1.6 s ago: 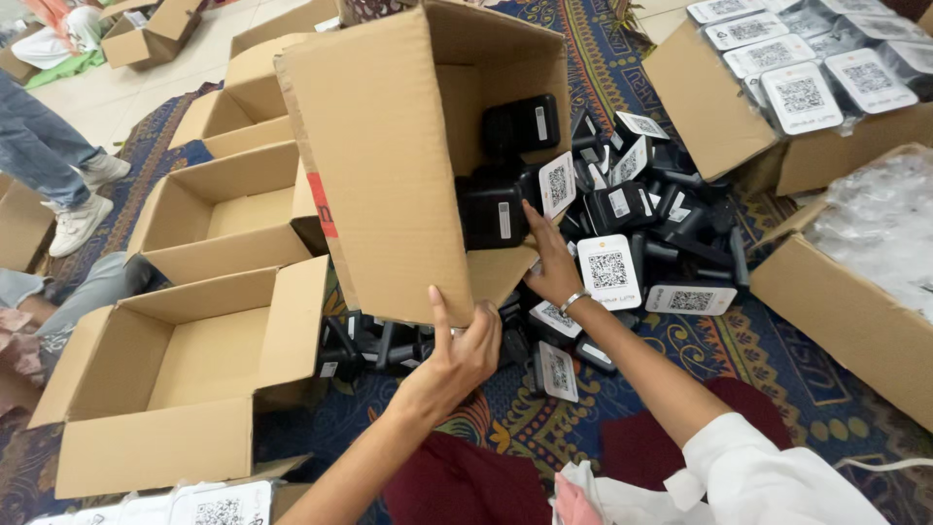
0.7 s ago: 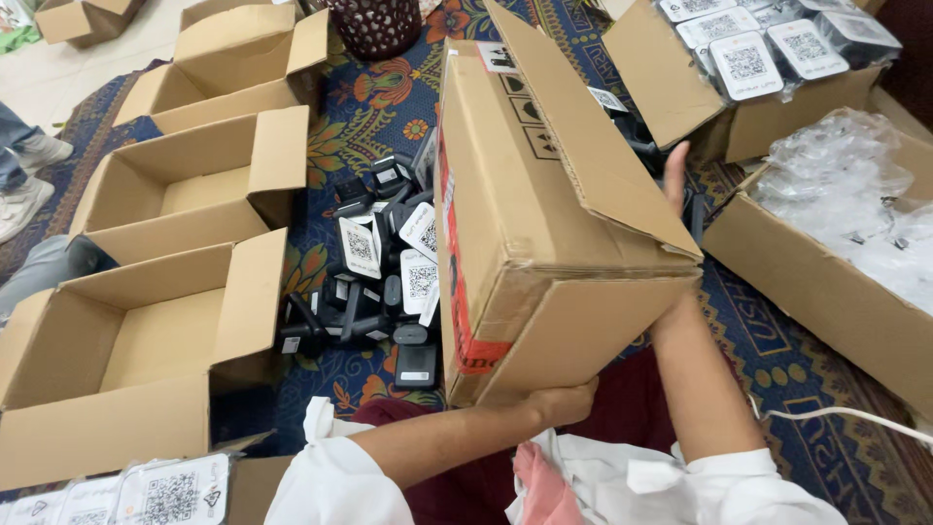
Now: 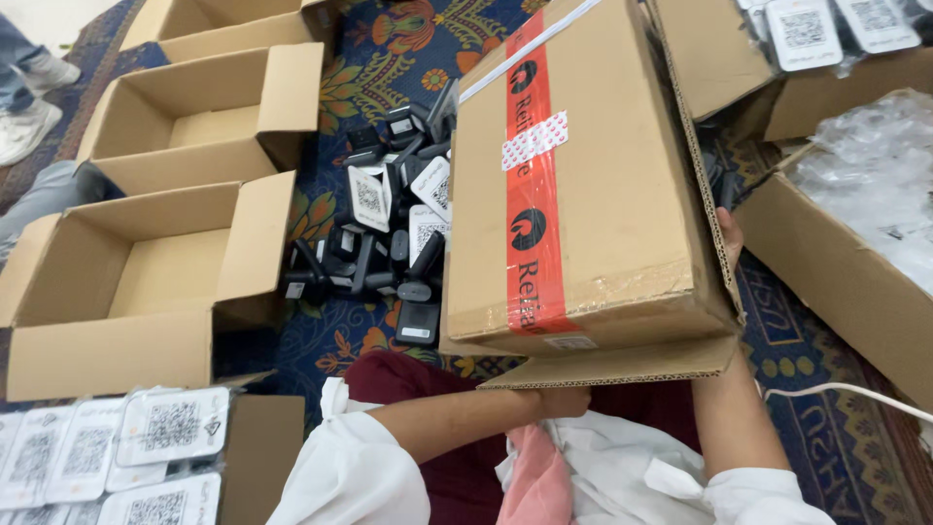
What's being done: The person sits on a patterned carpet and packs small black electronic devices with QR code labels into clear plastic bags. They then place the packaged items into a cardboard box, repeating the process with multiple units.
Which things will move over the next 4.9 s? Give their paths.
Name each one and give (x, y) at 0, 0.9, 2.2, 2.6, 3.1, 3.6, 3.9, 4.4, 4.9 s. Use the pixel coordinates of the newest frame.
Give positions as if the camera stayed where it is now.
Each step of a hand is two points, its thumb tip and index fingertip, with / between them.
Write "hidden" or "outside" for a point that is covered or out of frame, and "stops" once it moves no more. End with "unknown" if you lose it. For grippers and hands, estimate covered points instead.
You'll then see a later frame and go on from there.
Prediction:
cardboard box with red tape: (583, 190) (477, 229) (454, 212) (361, 201) (321, 197) (317, 183) (321, 169) (349, 158) (378, 127)
empty open cardboard box: (146, 277) (146, 277) (146, 277) (146, 277) (120, 290) (103, 284) (83, 297) (69, 296) (69, 296)
black device with QR label: hidden hidden hidden hidden hidden hidden (271, 299) (320, 300) (348, 214)
left hand: (570, 390)/(568, 381) (328, 298)/(334, 274) (343, 220)/(324, 192) (256, 171)/(256, 160) (251, 314)/(253, 283) (209, 320)/(209, 290) (192, 315)/(192, 304) (321, 303)/(298, 297) (339, 214)/(352, 222)
right hand: (724, 210)/(687, 200) (515, 222)/(497, 184) (519, 358)/(488, 329) (390, 334)/(370, 300) (361, 311)/(341, 282) (351, 283)/(338, 249) (352, 266)/(342, 233) (369, 247)/(364, 214) (386, 188)/(386, 142)

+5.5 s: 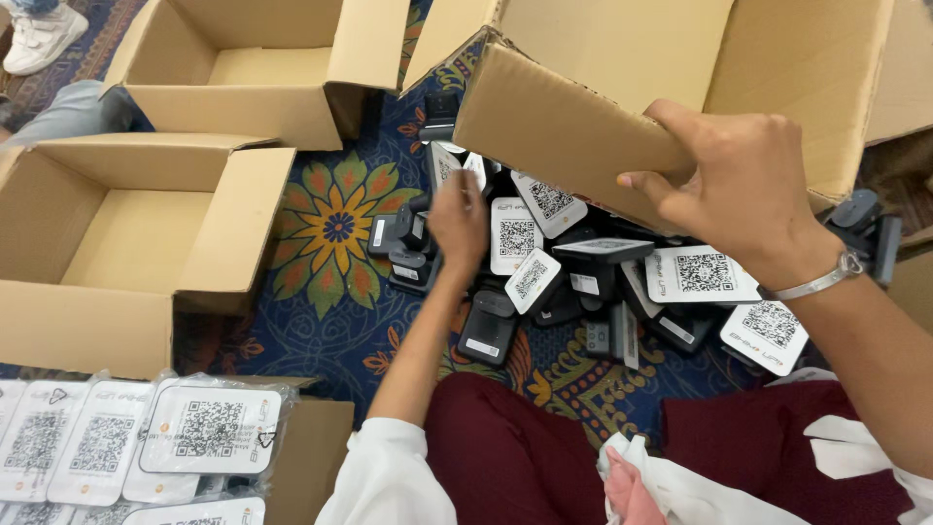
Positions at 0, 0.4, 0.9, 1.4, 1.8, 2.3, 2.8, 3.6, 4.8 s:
cardboard box with red tape: (649, 88) (564, 93) (415, 108) (335, 149) (387, 174) (398, 201) (372, 226) (339, 214) (336, 210)
left hand: (474, 186)/(471, 191) (395, 227)/(377, 231) (454, 239)/(444, 230) (554, 270)/(548, 248) (563, 360)/(567, 337) (297, 259)/(279, 255) (264, 277)/(246, 274) (382, 225)/(353, 202) (396, 229)/(365, 206)
right hand: (627, 179)/(649, 127) (574, 212)/(592, 175) (458, 223)/(467, 195) (382, 274)/(376, 246) (394, 299)/(386, 271) (410, 348)/(393, 327) (416, 287)/(448, 220) (454, 257)/(447, 236) (451, 233)/(471, 231)

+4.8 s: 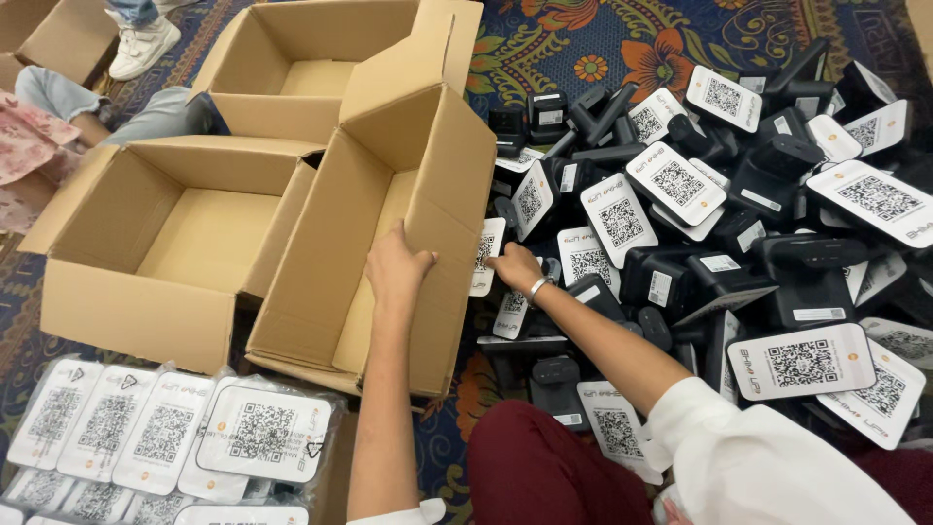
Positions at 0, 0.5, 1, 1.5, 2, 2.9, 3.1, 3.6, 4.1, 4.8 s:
cardboard box with red tape: (376, 233) (380, 239) (384, 232) (375, 214) (371, 226) (371, 255) (383, 255) (388, 275) (422, 286) (422, 286)
black device with cream QR label: (487, 255) (665, 217) (693, 227) stops
heap of black QR devices: (714, 241) (714, 241) (714, 241) (671, 238) (669, 237) (686, 247) (700, 247) (789, 273) stops
left hand: (433, 255)/(404, 230) (434, 253)/(407, 227) (436, 252)/(406, 229) (426, 256)/(395, 224) (441, 271)/(416, 256) (465, 275)/(442, 277) (487, 277)/(465, 284) (471, 274)/(456, 262) outside outside
right hand: (485, 260)/(505, 259) (678, 208)/(695, 205) (567, 212)/(565, 197) (492, 210)/(495, 181) (499, 212)/(510, 177) (500, 244)/(511, 221) (493, 322)/(492, 302) (556, 310)/(548, 284) outside outside

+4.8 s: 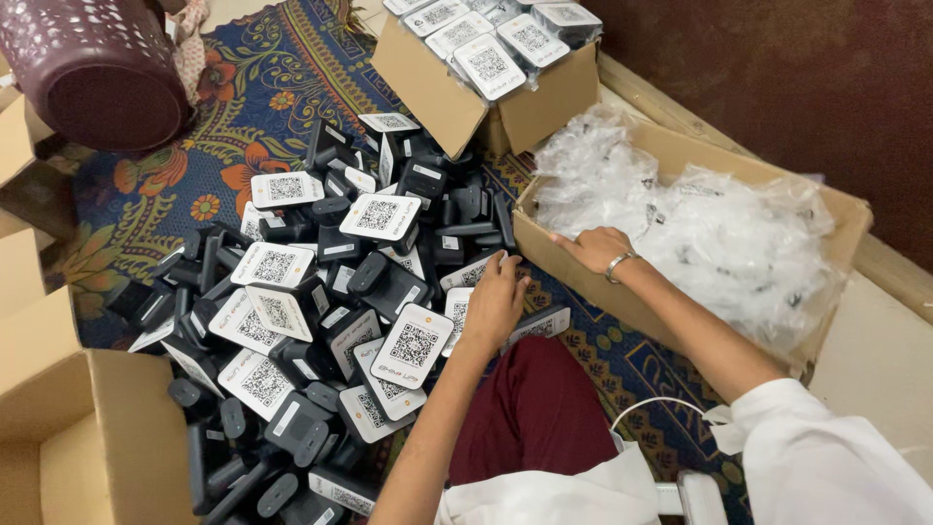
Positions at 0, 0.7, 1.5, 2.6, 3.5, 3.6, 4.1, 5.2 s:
cardboard box of plastic bags: (692, 241) (677, 293) stops
clear plastic bag: hidden (586, 183) (373, 389) (402, 367) (360, 363) (366, 349) (355, 343) (303, 360)
black device with QR label: (341, 493) (341, 493) (341, 493) (341, 493) (341, 493) (341, 493) (341, 493) (383, 486)
left hand: (526, 280)/(516, 257) (459, 330)/(452, 312) (295, 395)/(324, 369) (309, 407)/(304, 385) (257, 410)/(279, 407) (274, 403)/(293, 399) (322, 424)/(300, 400) (270, 420)/(259, 415)
right hand: (553, 242)/(587, 262) (579, 199)/(574, 190) (422, 400)/(412, 389) (445, 382)/(444, 373) (465, 343)/(457, 334) (444, 358)/(435, 347) (372, 377)/(364, 358) (404, 492)/(410, 455)

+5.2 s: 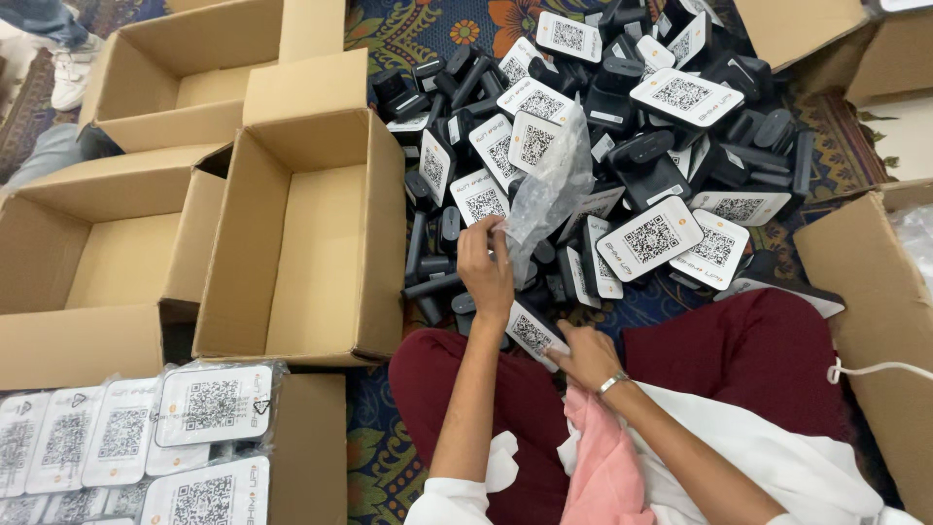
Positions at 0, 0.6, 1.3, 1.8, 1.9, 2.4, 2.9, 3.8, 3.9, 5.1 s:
clear plastic bag: (548, 190) (587, 236) (571, 309) (635, 267) (610, 274) (613, 288) (614, 355) (603, 343) stops
black device with QR label: (535, 335) (676, 272) (653, 304) (689, 299) (658, 304) (606, 294) (604, 357) (595, 361) (595, 364) (594, 353)
left hand: (497, 227)/(492, 219) (528, 189)/(520, 185) (630, 251)/(624, 243) (618, 278)/(612, 270) (634, 279)/(629, 269) (707, 308)/(706, 295) (613, 290)/(609, 286) (531, 293)/(538, 282) (518, 269)/(518, 252) (595, 353)/(590, 321)
right hand: (544, 350)/(559, 326) (730, 248)/(700, 232) (682, 274)/(659, 271) (710, 280)/(687, 271) (687, 288)/(669, 272) (643, 300)/(633, 287) (600, 337)/(599, 324) (636, 300)/(634, 294) (656, 269)/(656, 261) (586, 311)/(591, 300)

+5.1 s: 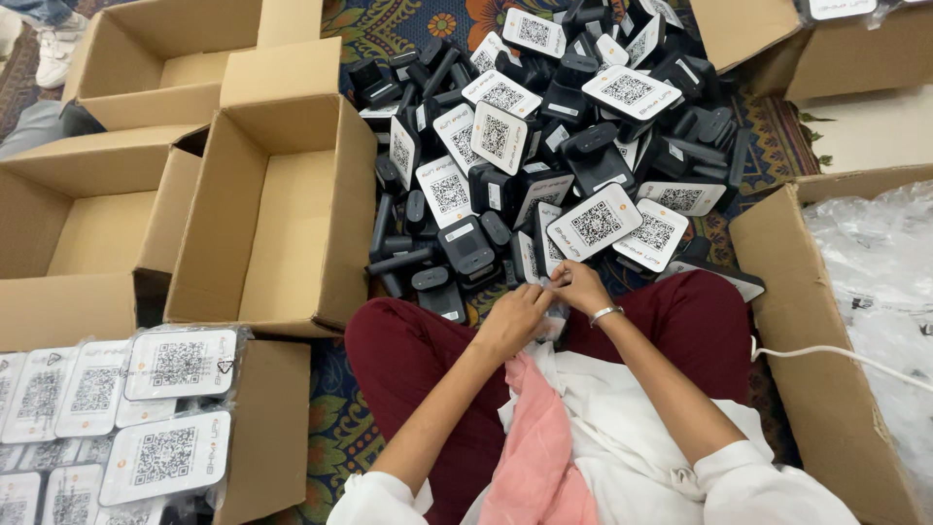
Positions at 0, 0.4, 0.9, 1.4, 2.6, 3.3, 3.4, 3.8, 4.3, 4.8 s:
clear plastic bag: (545, 311) (536, 313) (462, 224) (260, 264) (244, 309) (239, 310) (239, 310) (239, 310) hidden hidden
black device with QR label: (545, 321) (536, 317) (463, 227) (267, 270) (248, 313) (241, 313) (241, 313) (241, 313) hidden hidden
left hand: (551, 324)/(546, 294) (541, 293)/(524, 286) (461, 269)/(447, 244) (332, 282)/(319, 264) (290, 293)/(265, 279) (440, 134)/(435, 115) (491, 128)/(487, 107) (681, 164)/(680, 140) (821, 232)/(833, 212) (748, 204)/(761, 185)
right hand: (549, 289)/(555, 279) (588, 257)/(592, 249) (486, 257)/(490, 225) (348, 273)/(322, 227) (369, 279)/(343, 236) (730, 120)/(737, 44) (799, 113)/(815, 32) outside (888, 226)/(911, 197) (855, 177)/(876, 166)

